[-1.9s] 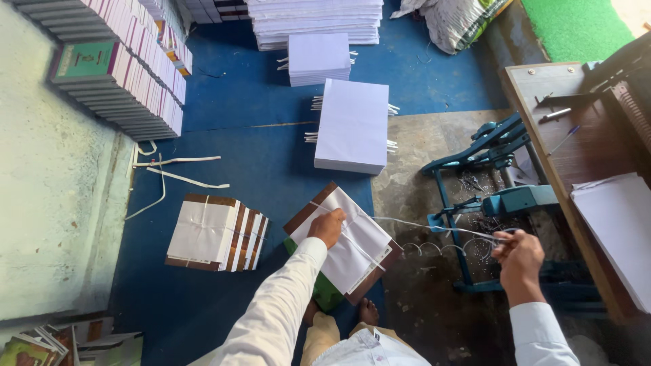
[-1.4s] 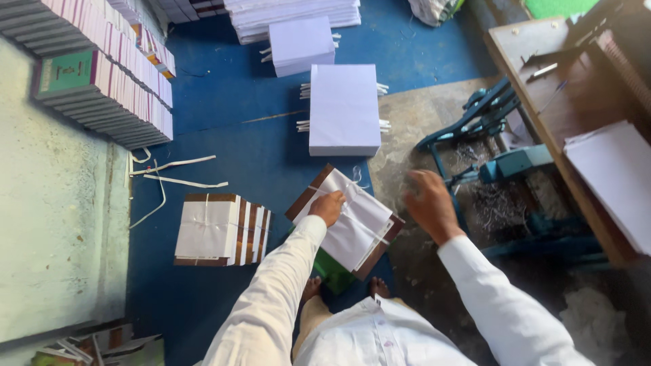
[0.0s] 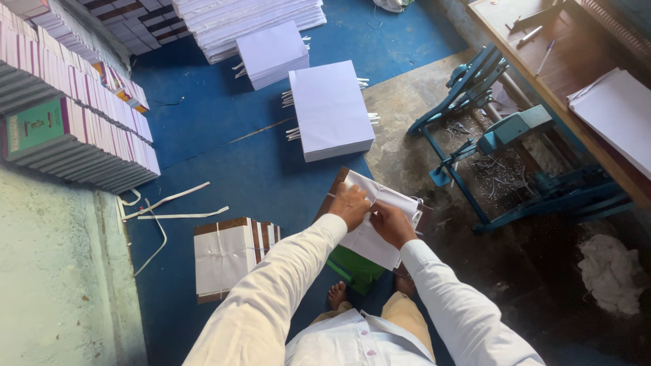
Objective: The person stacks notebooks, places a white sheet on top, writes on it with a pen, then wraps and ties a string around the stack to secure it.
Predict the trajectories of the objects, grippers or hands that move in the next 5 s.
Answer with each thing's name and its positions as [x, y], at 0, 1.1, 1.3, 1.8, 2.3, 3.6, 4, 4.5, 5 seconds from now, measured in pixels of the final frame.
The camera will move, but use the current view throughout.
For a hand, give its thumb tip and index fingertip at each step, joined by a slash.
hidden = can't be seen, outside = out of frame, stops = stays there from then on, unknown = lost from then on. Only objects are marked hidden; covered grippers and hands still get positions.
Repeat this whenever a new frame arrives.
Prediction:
left hand: [361, 208]/[363, 209] [353, 192]/[354, 187] [356, 215]/[360, 206] [361, 219]/[360, 210] [365, 223]/[359, 224] [357, 199]/[355, 198] [360, 200]/[356, 201] [359, 219]/[357, 209] [364, 214]/[358, 215]

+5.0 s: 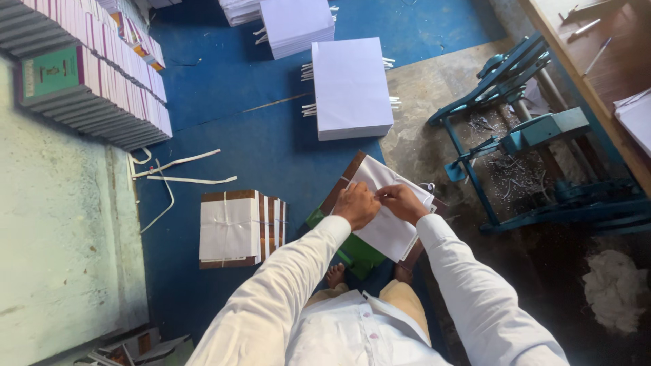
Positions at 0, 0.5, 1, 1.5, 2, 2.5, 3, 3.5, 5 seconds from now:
left hand: [375, 200]/[369, 201] [368, 189]/[371, 197] [362, 187]/[363, 192] [374, 190]/[367, 193] [374, 183]/[368, 187] [372, 185]/[366, 188] [356, 200]/[355, 209] [383, 208]/[382, 211] [406, 203]/[401, 203]
right hand: [378, 201]/[376, 198] [378, 204]/[385, 205] [379, 205]/[385, 214] [382, 203]/[387, 208] [386, 204]/[390, 212] [390, 204]/[394, 210] [380, 191]/[389, 194] [363, 188]/[370, 179] [367, 192]/[357, 184]

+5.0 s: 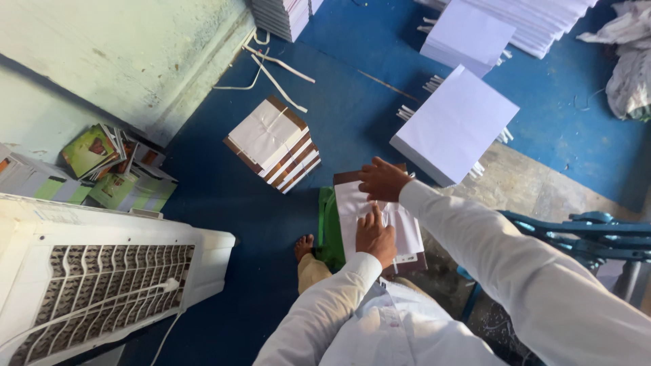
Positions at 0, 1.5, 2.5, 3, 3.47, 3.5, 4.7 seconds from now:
left hand: [388, 237]/[385, 234] [386, 231]/[388, 222] [379, 211]/[375, 205] [377, 208]/[391, 189] [374, 206]/[379, 201] [373, 206]/[378, 203] [368, 209]/[369, 209]
right hand: [369, 200]/[368, 187] [389, 223]/[385, 211] [384, 220]/[388, 219] [379, 218]/[378, 214] [378, 217]/[377, 214] [379, 217]/[378, 214] [388, 208]/[391, 209]

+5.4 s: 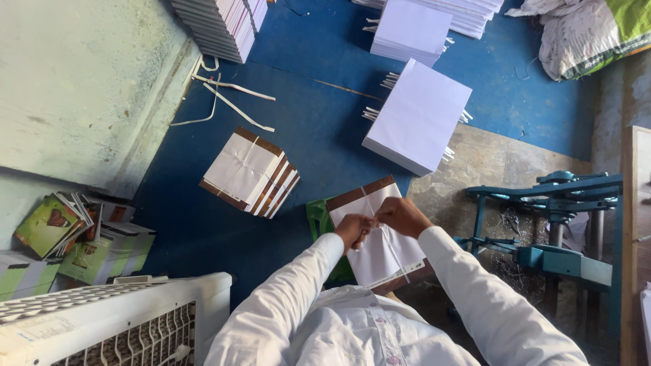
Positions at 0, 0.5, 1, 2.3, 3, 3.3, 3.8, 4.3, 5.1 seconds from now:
left hand: [371, 223]/[375, 226] [375, 224]/[374, 222] [375, 218]/[373, 215] [372, 218]/[373, 221] [372, 222]/[371, 221] [372, 220]/[371, 221] [371, 215]/[366, 213] [361, 207]/[359, 209] [373, 211]/[374, 214]
right hand: [377, 219]/[377, 217] [384, 216]/[379, 218] [381, 217]/[377, 213] [369, 225]/[374, 222] [375, 227]/[378, 233] [382, 219]/[377, 227] [394, 217]/[394, 227] [395, 229]/[391, 236] [375, 224]/[373, 225]

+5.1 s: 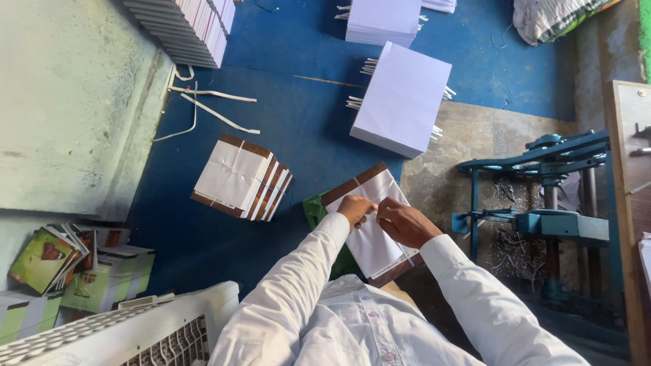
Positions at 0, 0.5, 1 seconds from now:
right hand: [379, 219]/[377, 220] [385, 199]/[380, 197] [380, 198]/[375, 200]

